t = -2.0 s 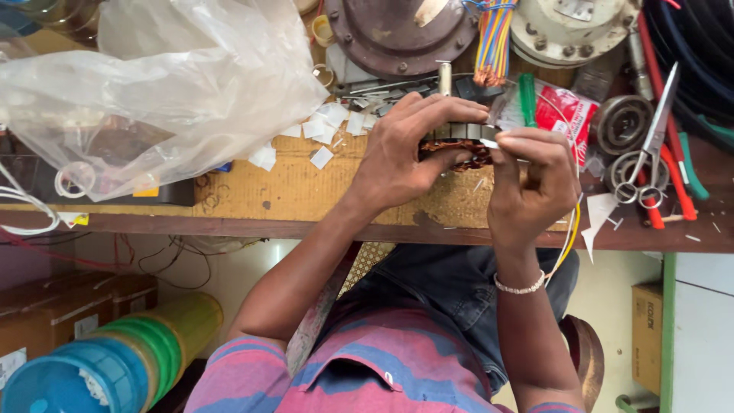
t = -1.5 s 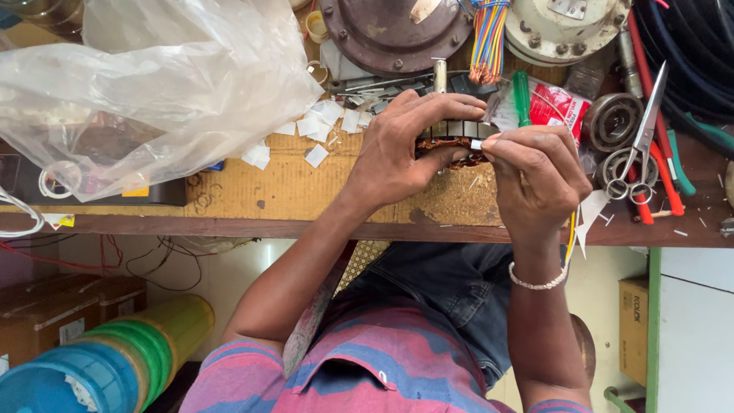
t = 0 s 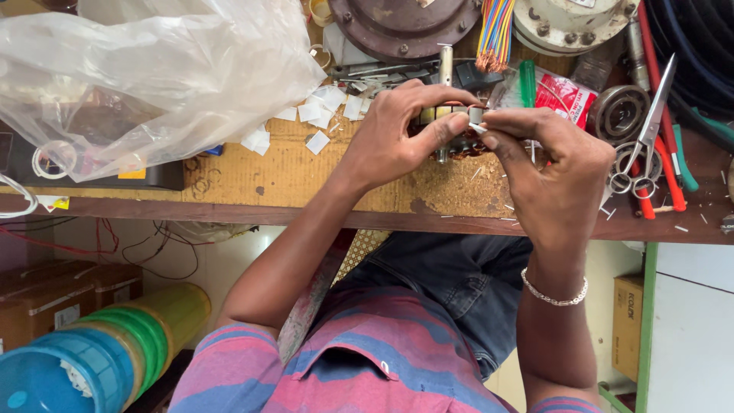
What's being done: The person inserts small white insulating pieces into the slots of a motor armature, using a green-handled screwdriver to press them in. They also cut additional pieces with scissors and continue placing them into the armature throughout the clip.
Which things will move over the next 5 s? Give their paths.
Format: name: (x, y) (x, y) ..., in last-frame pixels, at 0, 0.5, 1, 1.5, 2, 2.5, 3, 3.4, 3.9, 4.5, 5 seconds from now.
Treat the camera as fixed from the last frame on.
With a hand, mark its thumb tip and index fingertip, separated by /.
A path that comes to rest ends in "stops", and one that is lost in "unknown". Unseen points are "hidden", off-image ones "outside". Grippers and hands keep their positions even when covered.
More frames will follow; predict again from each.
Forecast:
copper-wound motor armature with shaft: (453, 122) (460, 132) (472, 132) (473, 136) (470, 133) (467, 130) (464, 128) (455, 124) (453, 126) (445, 126) (434, 149)
small white insulating piece: (477, 128) (474, 142) (489, 144) (489, 143) (487, 140) (487, 139) (482, 134) (475, 131) (472, 133) (459, 132) (446, 161)
left hand: (466, 127)/(475, 97) (461, 155)/(474, 108) (478, 154)/(484, 109) (479, 155)/(484, 113) (479, 151)/(480, 112) (479, 150)/(477, 110) (478, 147)/(478, 103) (462, 145)/(472, 100) (453, 145)/(469, 107) (450, 140)/(462, 104) (445, 184)/(448, 118)
right hand: (490, 135)/(497, 116) (492, 143)/(495, 137) (506, 144)/(507, 134) (506, 149)/(506, 135) (507, 148)/(504, 132) (507, 148)/(502, 136) (497, 141)/(491, 129) (486, 133)/(486, 132) (483, 141)/(481, 131) (472, 137)/(473, 128) (446, 169)/(460, 125)

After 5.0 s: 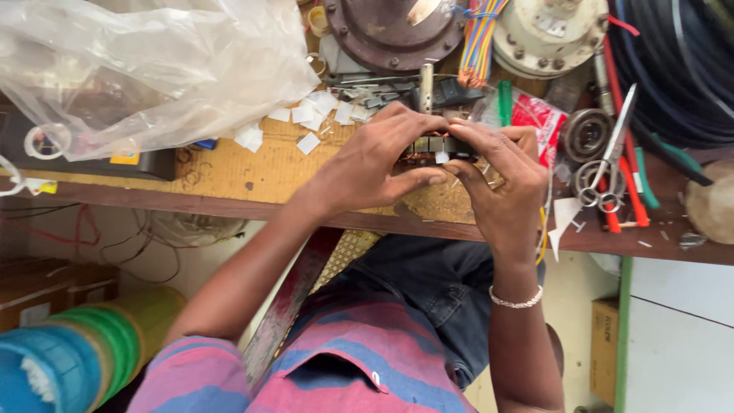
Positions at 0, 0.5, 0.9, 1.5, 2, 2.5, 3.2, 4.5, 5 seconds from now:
copper-wound motor armature with shaft: (431, 146) (438, 159) (441, 162) (448, 164) (451, 151) (448, 157) (444, 141) (452, 164) (456, 171)
small white insulating piece: (442, 157) (445, 172) (447, 176) (456, 179) (460, 167) (458, 173) (459, 156) (464, 182) (469, 190)
left hand: (439, 179)/(446, 118) (446, 179)/(438, 130) (451, 181)/(440, 136) (455, 186)/(455, 130) (450, 164)/(458, 124) (450, 174)/(448, 137) (448, 163)/(447, 123) (459, 188)/(456, 145) (466, 194)/(460, 157)
right hand: (441, 165)/(456, 123) (443, 177)/(460, 137) (444, 180)/(462, 143) (453, 185)/(472, 148) (460, 170)/(473, 129) (465, 181)/(464, 130) (454, 166)/(465, 116) (456, 181)/(472, 149) (462, 186)/(477, 153)

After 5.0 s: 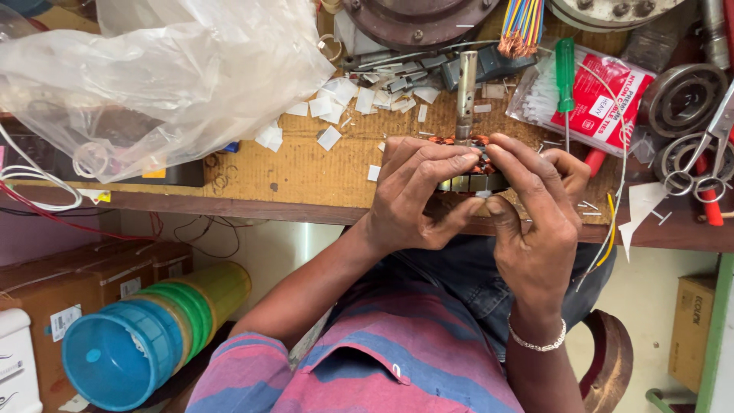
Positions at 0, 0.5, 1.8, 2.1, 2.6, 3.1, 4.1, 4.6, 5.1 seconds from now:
copper-wound motor armature with shaft: (467, 172) (482, 165) (481, 161) (471, 175) (465, 172) (465, 173) (467, 159) stops
small white insulating piece: (483, 194) (500, 187) (489, 181) (476, 204) (478, 204) (476, 204) (478, 195) (479, 190) (481, 186)
left hand: (482, 197)/(469, 157) (497, 190)/(491, 147) (483, 191)/(480, 133) (475, 204)/(467, 161) (479, 204)/(462, 170) (476, 211)/(469, 168) (481, 197)/(461, 161) (477, 198)/(466, 151) (477, 203)/(461, 168)
right hand: (473, 191)/(492, 149) (497, 181)/(525, 139) (493, 180)/(518, 138) (473, 202)/(496, 164) (469, 200)/(492, 162) (467, 201)/(501, 156) (470, 179)/(494, 152) (472, 188)/(504, 146) (473, 192)/(495, 157)

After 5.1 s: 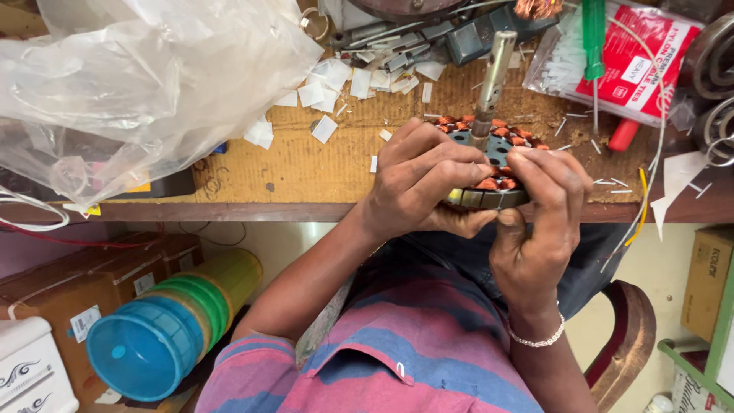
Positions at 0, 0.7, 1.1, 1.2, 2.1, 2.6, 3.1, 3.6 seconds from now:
copper-wound motor armature with shaft: (483, 165) (500, 160) (501, 160) (498, 163) (488, 174) (496, 173) (497, 173) (493, 158)
small white insulating piece: (504, 195) (507, 189) (508, 186) (498, 188) (497, 208) (497, 204) (500, 206) (499, 175)
left hand: (498, 209)/(479, 172) (498, 203)/(493, 158) (500, 193)/(506, 149) (497, 196)/(502, 151) (491, 194)/(506, 167) (488, 200)/(500, 160) (490, 180)/(502, 158) (488, 165)/(508, 133)
right hand: (495, 204)/(517, 159) (511, 194)/(576, 123) (510, 190)/(552, 144) (505, 182)/(555, 139) (494, 190)/(520, 165) (495, 192)/(521, 163) (493, 191)/(527, 163) (484, 171)/(529, 147)

